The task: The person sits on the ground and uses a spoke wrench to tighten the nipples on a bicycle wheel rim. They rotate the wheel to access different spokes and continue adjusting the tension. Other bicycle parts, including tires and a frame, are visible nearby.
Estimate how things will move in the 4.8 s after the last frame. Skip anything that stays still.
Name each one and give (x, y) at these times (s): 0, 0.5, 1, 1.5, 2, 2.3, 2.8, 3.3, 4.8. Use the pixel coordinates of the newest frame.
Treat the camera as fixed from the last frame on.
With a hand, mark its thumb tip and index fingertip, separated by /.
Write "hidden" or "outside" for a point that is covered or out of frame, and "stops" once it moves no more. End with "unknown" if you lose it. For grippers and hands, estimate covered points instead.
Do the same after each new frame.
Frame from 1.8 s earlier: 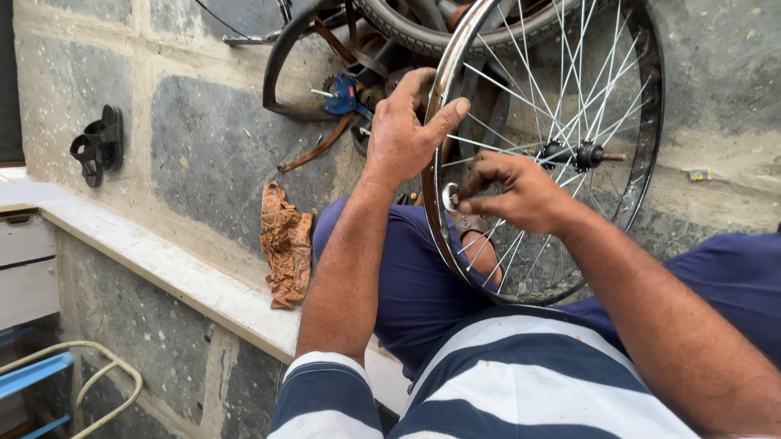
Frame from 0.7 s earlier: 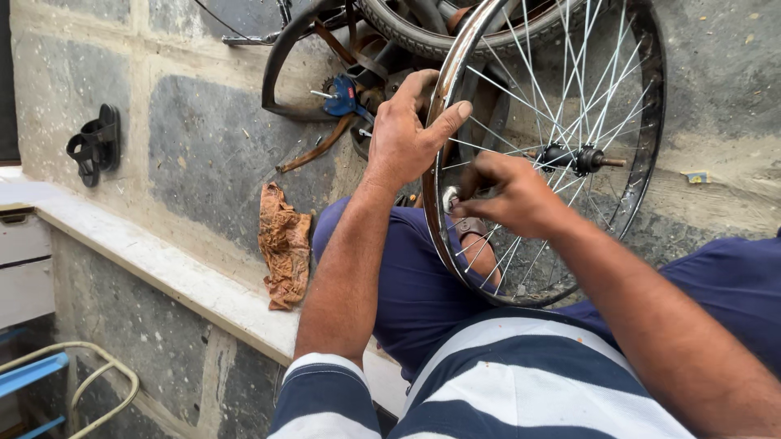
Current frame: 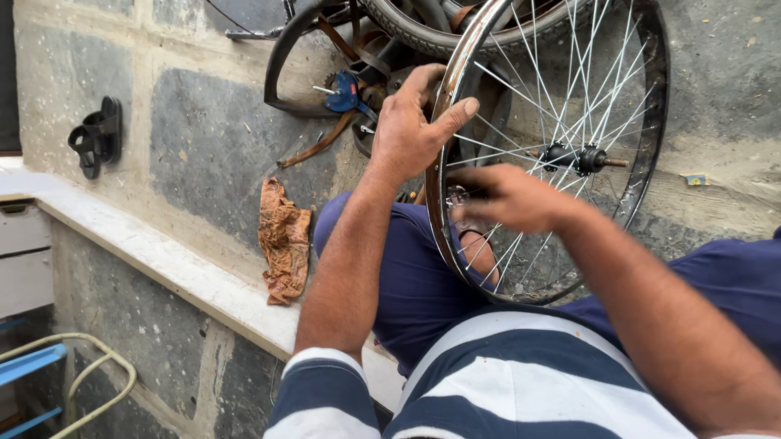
small round metal spoke wrench: (455, 196) (458, 213) (451, 195) (458, 201) (453, 199) (456, 203) (453, 202) (455, 206) (454, 193)
left hand: (472, 108)/(446, 81) (492, 54)/(471, 20) (467, 94)/(438, 67) (467, 95)/(436, 66) (467, 97)/(437, 68) (468, 94)/(440, 66) (468, 97)/(440, 68) (470, 98)/(443, 68) (491, 46)/(466, 16)
right hand: (441, 215)/(435, 181) (468, 215)/(465, 201) (454, 198)/(448, 190) (456, 219)/(449, 190) (452, 219)/(447, 199) (456, 220)/(447, 187) (453, 216)/(454, 204) (458, 216)/(454, 184) (454, 208)/(454, 185)

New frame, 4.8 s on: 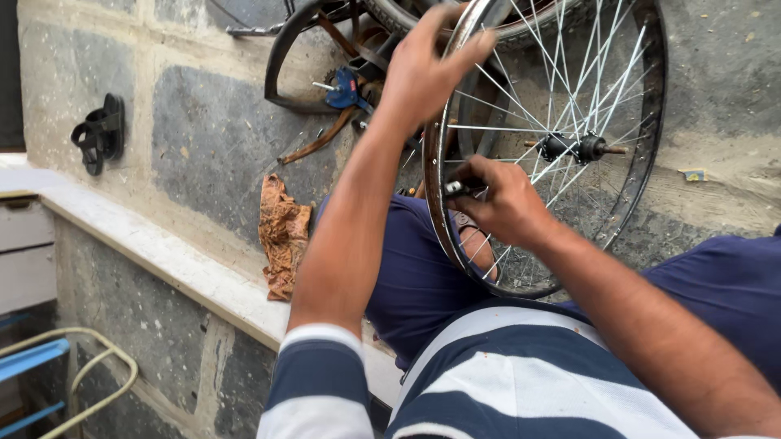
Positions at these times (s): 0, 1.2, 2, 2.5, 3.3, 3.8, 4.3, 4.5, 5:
small round metal spoke wrench: (454, 188) (456, 196) (452, 193) (452, 195) (456, 195) (450, 193) (454, 193) (450, 195) (459, 206)
left hand: (491, 38)/(467, 9) (468, 90)/(439, 58) (465, 84)/(432, 49) (466, 87)/(436, 52) (471, 85)/(442, 50) (467, 87)/(436, 54) (470, 87)/(440, 52) (471, 86)/(442, 53) (495, 37)/(467, 5)
right hand: (454, 203)/(454, 179) (451, 207)/(449, 183) (453, 206)/(453, 184) (456, 204)/(453, 169) (449, 209)/(441, 178) (447, 211)/(451, 194) (458, 209)/(456, 168) (453, 208)/(456, 197) (466, 203)/(458, 192)

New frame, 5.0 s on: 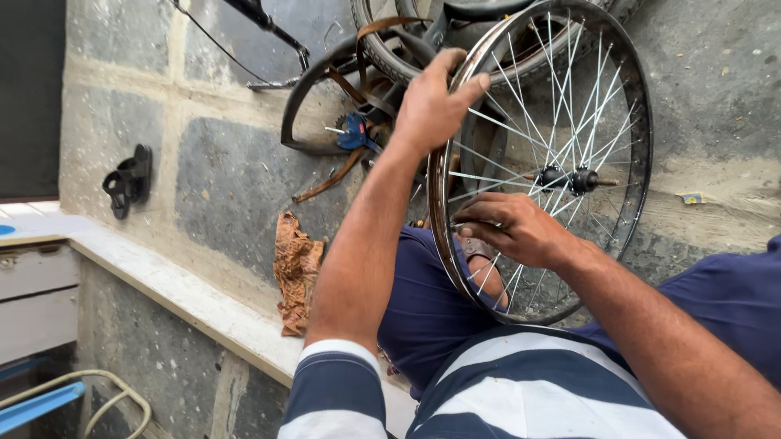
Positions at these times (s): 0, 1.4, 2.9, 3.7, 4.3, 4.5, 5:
small round metal spoke wrench: (460, 227) (452, 214) (449, 219) stops
left hand: (487, 73)/(461, 45) (457, 120)/(429, 96) (454, 125)/(429, 99) stops
right hand: (466, 224)/(459, 214) (448, 223)/(441, 195) (449, 225)/(453, 206) (457, 231)/(462, 215) (445, 229)/(439, 203) stops

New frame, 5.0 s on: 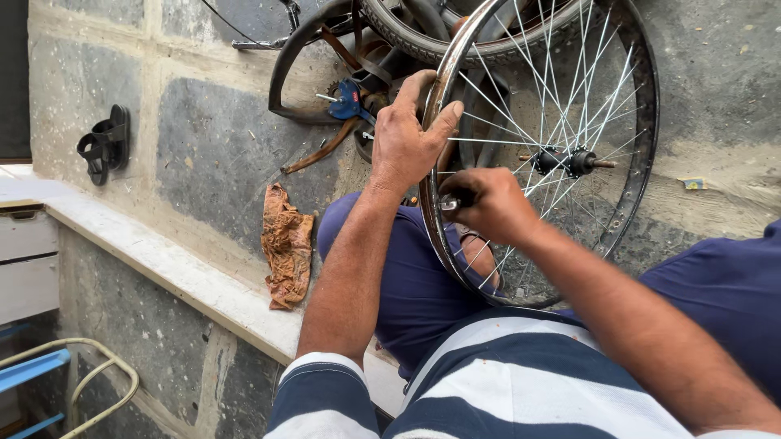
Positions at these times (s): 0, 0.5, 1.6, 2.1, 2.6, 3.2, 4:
right hand: (443, 214)/(438, 186) (450, 203)/(450, 189) (453, 196)/(447, 188) (452, 205)/(454, 182) (453, 204)/(447, 169) (456, 203)/(453, 174) (460, 205)/(458, 168)

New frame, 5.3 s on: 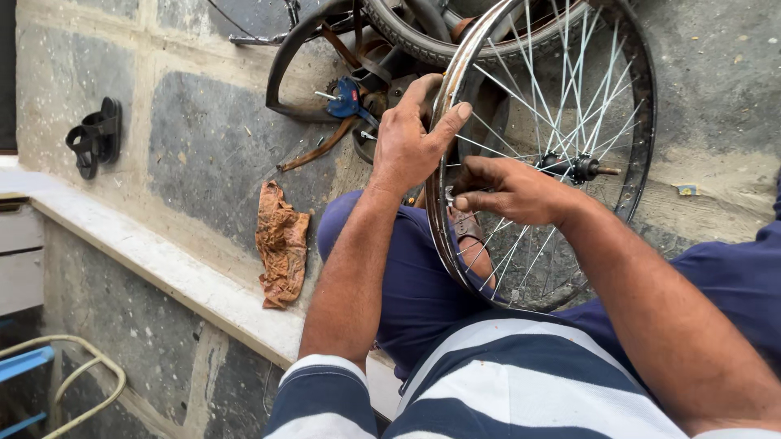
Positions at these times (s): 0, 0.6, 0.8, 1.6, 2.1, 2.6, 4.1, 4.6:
left hand: (467, 108)/(444, 81) (497, 53)/(468, 22) (494, 46)/(471, 8) (465, 102)/(441, 77) (464, 107)/(442, 81) (462, 110)/(441, 86) (463, 107)/(441, 80) (461, 107)/(442, 77)
right hand: (452, 218)/(459, 205) (450, 213)/(449, 185) (466, 193)/(461, 182) (450, 208)/(449, 187) (457, 211)/(453, 180) (449, 214)/(446, 197) (459, 203)/(461, 188) (446, 208)/(442, 184)

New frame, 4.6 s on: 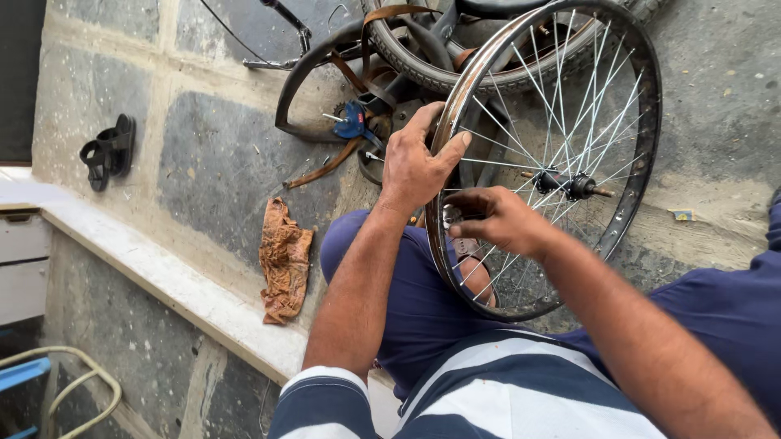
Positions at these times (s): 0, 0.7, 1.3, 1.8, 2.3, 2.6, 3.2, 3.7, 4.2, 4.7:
black bicycle wheel rim with spokes: (545, 171) (542, 170) (552, 185) (551, 165) (540, 192) (557, 174) (558, 166) (557, 169) (558, 172) (553, 175)
small round metal spoke wrench: (453, 217) (456, 224) (459, 208) (455, 192) (460, 238) (485, 202) (460, 211) stops
left hand: (468, 134)/(450, 104) (466, 135)/(446, 109) (464, 129)/(442, 108) (458, 119)/(437, 100) (473, 123)/(449, 94) (479, 129)/(457, 106) stops
right hand: (451, 229)/(446, 205) (453, 228)/(447, 210) (459, 225)/(456, 202) (456, 208)/(452, 182) (471, 252)/(464, 238) (483, 222)/(484, 204) (471, 221)/(467, 209) (471, 221)/(467, 202) (462, 227)/(460, 195) (456, 230)/(456, 213)

